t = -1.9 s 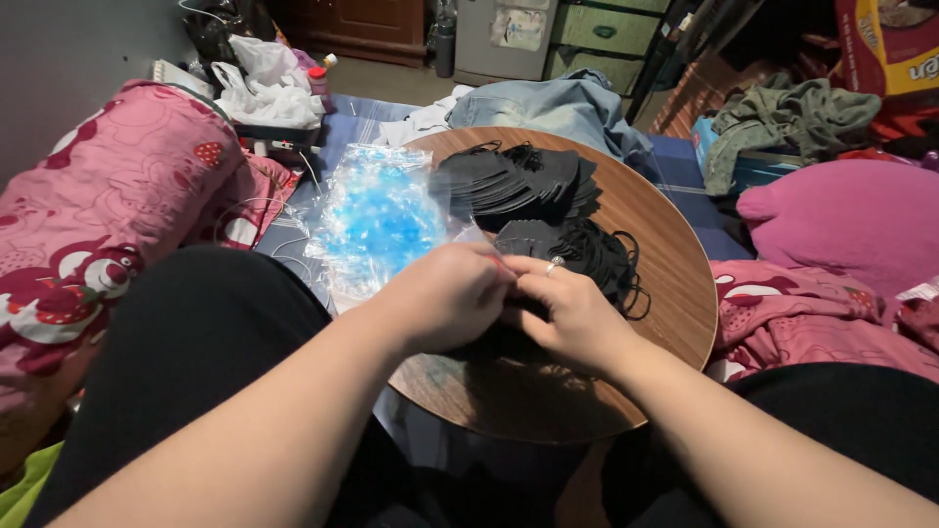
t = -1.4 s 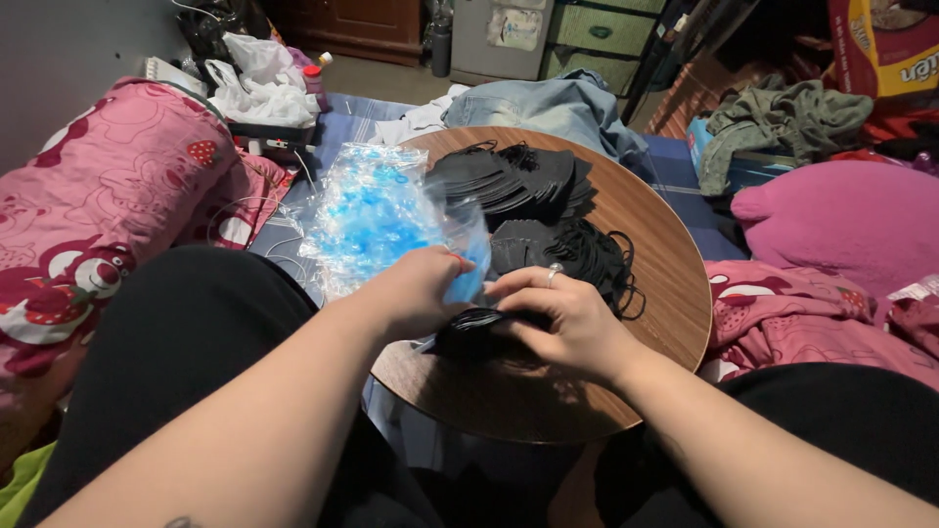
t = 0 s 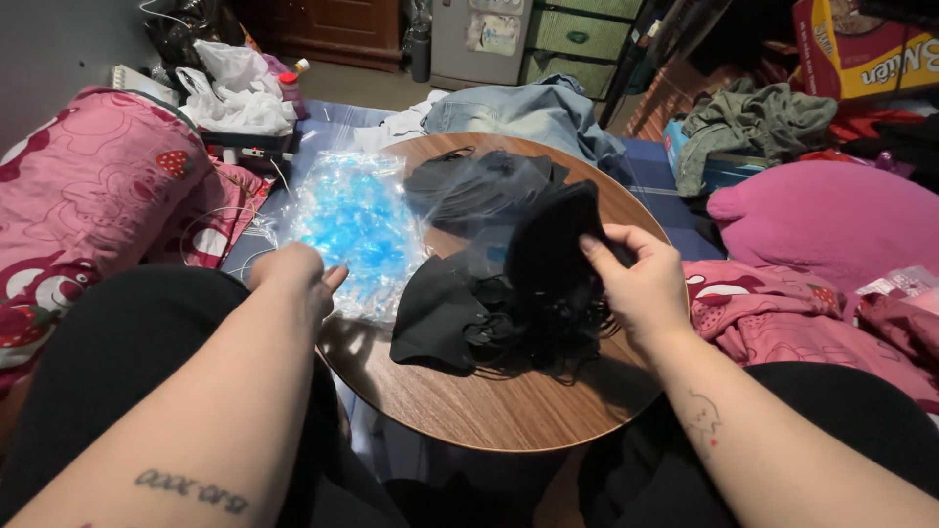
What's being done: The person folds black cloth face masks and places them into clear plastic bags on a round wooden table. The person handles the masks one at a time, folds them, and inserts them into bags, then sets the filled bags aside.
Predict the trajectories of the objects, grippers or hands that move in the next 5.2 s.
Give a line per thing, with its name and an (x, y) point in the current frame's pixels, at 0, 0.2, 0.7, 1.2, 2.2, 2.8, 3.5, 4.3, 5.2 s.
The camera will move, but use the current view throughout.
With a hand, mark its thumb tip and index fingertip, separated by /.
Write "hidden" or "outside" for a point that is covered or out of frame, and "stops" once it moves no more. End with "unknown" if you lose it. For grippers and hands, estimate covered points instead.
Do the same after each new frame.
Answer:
stack of black face masks: (555, 252) (568, 243) (565, 253) (547, 262) (531, 267) (525, 267) (483, 325) (519, 308) (541, 315)
clear plastic bag with blue print: (496, 220) (509, 221) (511, 220) (483, 219) (466, 219) (462, 225) (470, 228) (516, 263) (513, 263)
left hand: (278, 264)/(291, 276) (274, 269)/(284, 271) (337, 280)/(345, 295) (338, 262)/(302, 256) (433, 226)/(425, 239) (402, 233)/(417, 227) (439, 225)/(444, 216) (490, 256)/(460, 275) (537, 291)/(519, 300)
right hand: (586, 239)/(593, 231) (602, 232)/(609, 225) (588, 233)/(596, 236) (584, 235)/(585, 241) (558, 242)/(561, 259) (551, 247)/(552, 250) (510, 294)/(502, 293) (528, 279)/(520, 288) (541, 269)/(535, 277)

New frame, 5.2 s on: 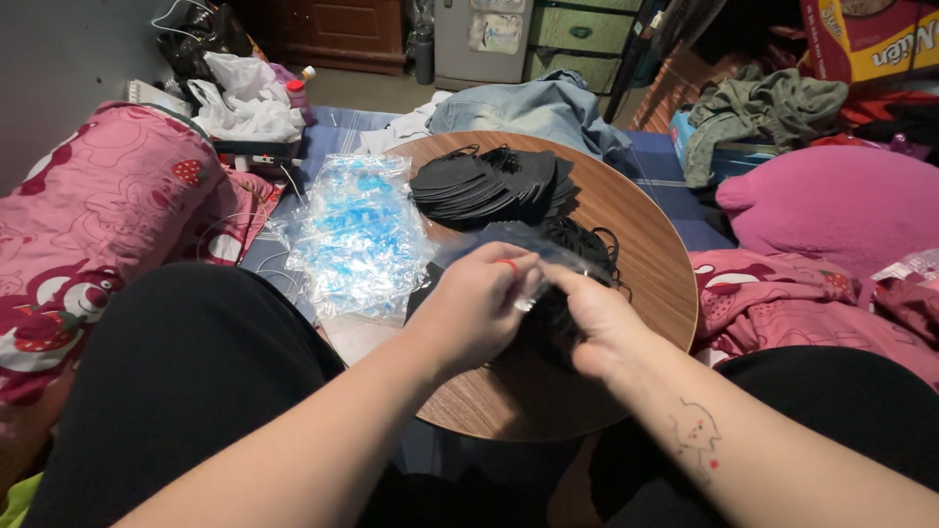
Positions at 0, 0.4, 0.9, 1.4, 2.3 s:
stack of black face masks: (546, 308) (506, 267) (534, 300) (517, 304) (515, 238)
clear plastic bag with blue print: (516, 257) (516, 264) (544, 288) (532, 299) (525, 237)
left hand: (539, 282)/(522, 293) (594, 327)/(602, 303) (487, 223)/(467, 276) (516, 268)/(497, 284) (463, 228)/(473, 232)
right hand: (544, 263)/(539, 270) (542, 267)/(540, 272) (526, 274)/(531, 272) (515, 293)/(515, 277) (540, 254)/(544, 237)

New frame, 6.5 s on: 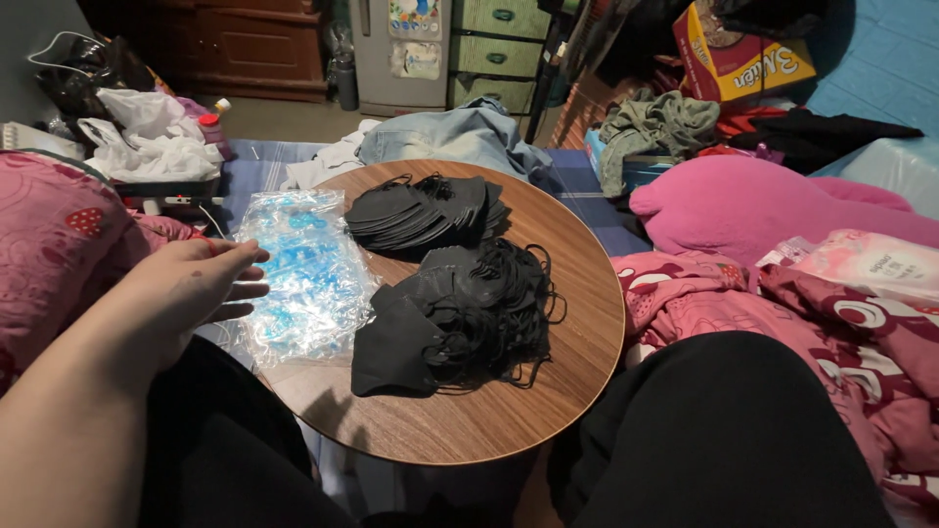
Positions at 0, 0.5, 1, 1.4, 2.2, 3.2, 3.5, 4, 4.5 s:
black cloth face mask: (467, 282) (467, 282) (467, 282) (467, 282) (467, 282) (488, 261) (478, 252) (406, 300) (409, 320)
left hand: (262, 243)/(267, 264) (265, 247)/(272, 264) (294, 264)/(271, 281) (307, 286)/(299, 298) (354, 325)/(338, 344) (411, 330)/(380, 348) (393, 251)/(429, 304) (397, 265)/(409, 288) (392, 273)/(392, 298)

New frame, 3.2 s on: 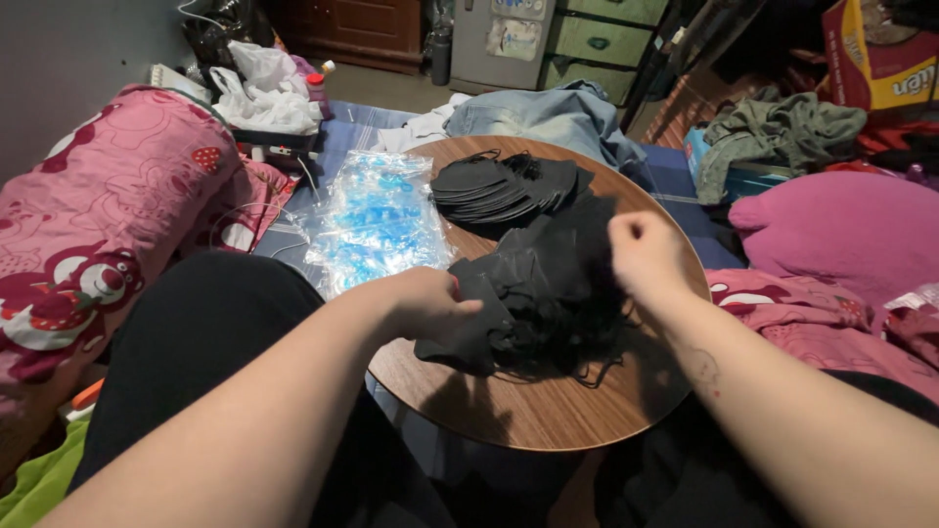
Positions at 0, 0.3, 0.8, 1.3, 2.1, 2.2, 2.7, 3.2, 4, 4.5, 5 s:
black cloth face mask: (575, 249) (574, 235) (493, 272) (494, 293) (497, 296) (499, 296) hidden hidden hidden hidden hidden
black cloth face mask: hidden hidden (561, 252) (561, 252) (563, 262) (576, 258) (491, 252) (489, 263) (479, 278) (496, 284) (497, 288)
black cloth face mask: hidden hidden hidden hidden hidden hidden hidden hidden (555, 254) (555, 254) (578, 269)
left hand: (490, 305)/(453, 317) (487, 221)/(508, 283) (486, 237)/(490, 263) (485, 243)/(476, 269) (487, 246)/(478, 275) (490, 247)/(481, 276) (462, 211)/(500, 230) (478, 200)/(511, 226) (466, 213)/(473, 239) (496, 222)/(478, 257) (488, 217)/(477, 260)
right hand: (615, 222)/(613, 229) (607, 224)/(605, 224) (508, 306)/(505, 311) (587, 279)/(596, 272) (570, 253)/(589, 251) (581, 237)/(592, 237) (530, 274)/(493, 258) (520, 290)/(490, 279) (598, 260)/(592, 257) (575, 294)/(574, 250) (618, 261)/(617, 248)

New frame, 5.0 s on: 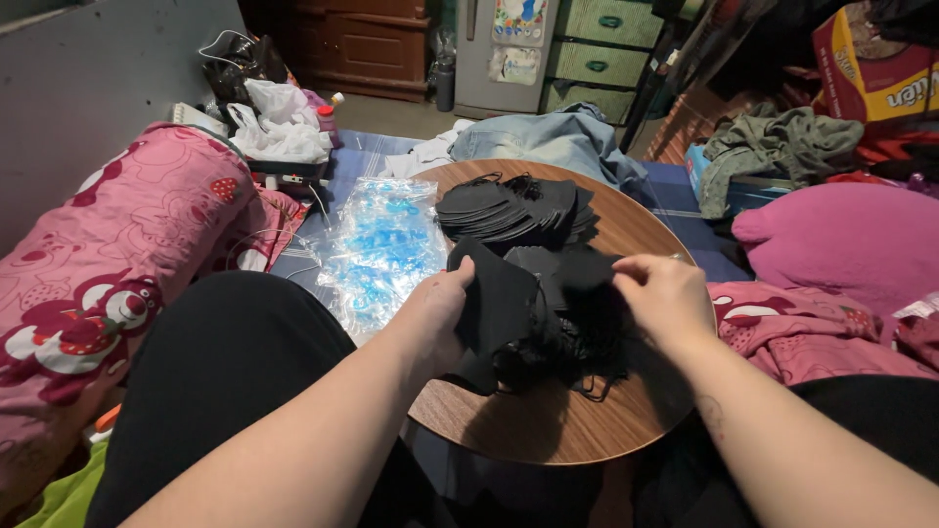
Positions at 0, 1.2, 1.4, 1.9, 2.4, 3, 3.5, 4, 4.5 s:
black cloth face mask: (580, 286) (525, 315) (525, 316) (518, 311) (500, 315) (500, 316) (498, 320) (494, 314) hidden
black cloth face mask: hidden hidden hidden hidden (550, 284) (550, 284) (550, 284) (591, 256) (540, 295)
left hand: (489, 240)/(481, 280) (543, 268)/(531, 289) (543, 273)/(533, 290) (523, 271)/(518, 283) (505, 277)/(492, 292) (500, 276)/(488, 291) (503, 281)/(486, 294) (503, 271)/(485, 288) (524, 268)/(517, 292)
right hand: (619, 278)/(617, 265) (539, 294)/(542, 276) (539, 293)/(542, 277) (541, 292)/(550, 294) (569, 322)/(564, 291) (571, 333)/(592, 299) (576, 334)/(567, 312) (626, 220)/(622, 234) (591, 236)/(555, 272)

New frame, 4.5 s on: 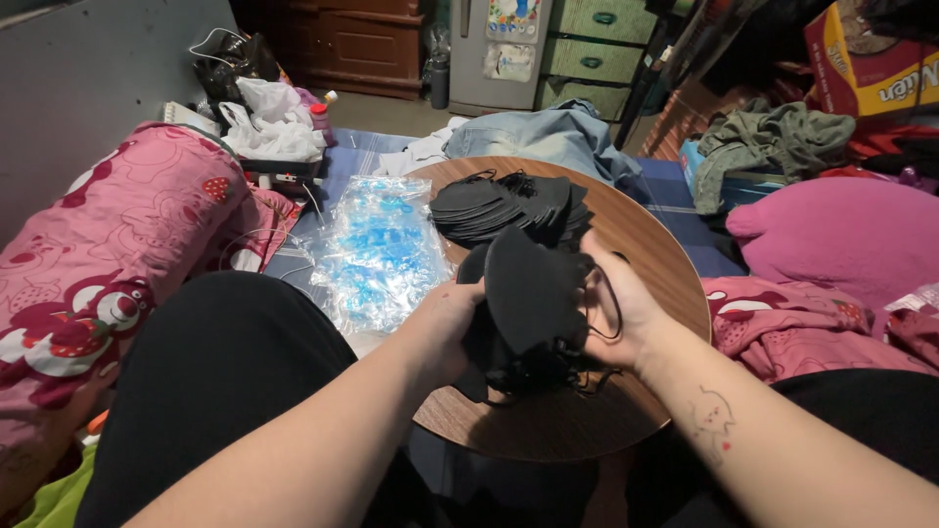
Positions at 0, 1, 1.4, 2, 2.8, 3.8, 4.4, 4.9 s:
black cloth face mask: (531, 290) (512, 306) (513, 309) (499, 313) (470, 304) (472, 306) hidden hidden
black cloth face mask: hidden hidden hidden (543, 280) (543, 280) (556, 288) (482, 267) (477, 285)
left hand: (515, 264)/(510, 288) (518, 260)/(507, 279) (519, 262)/(509, 284) (498, 264)/(493, 285) (454, 262)/(443, 280) (470, 260)/(459, 281) (492, 260)/(493, 276) (439, 229)/(493, 264)
right hand: (583, 231)/(548, 268) (511, 299)/(528, 278) (512, 308)/(529, 283) (539, 302)/(547, 294) (552, 320)/(556, 310) (571, 288)/(588, 285) (537, 294)/(493, 274) (522, 306)/(484, 303)

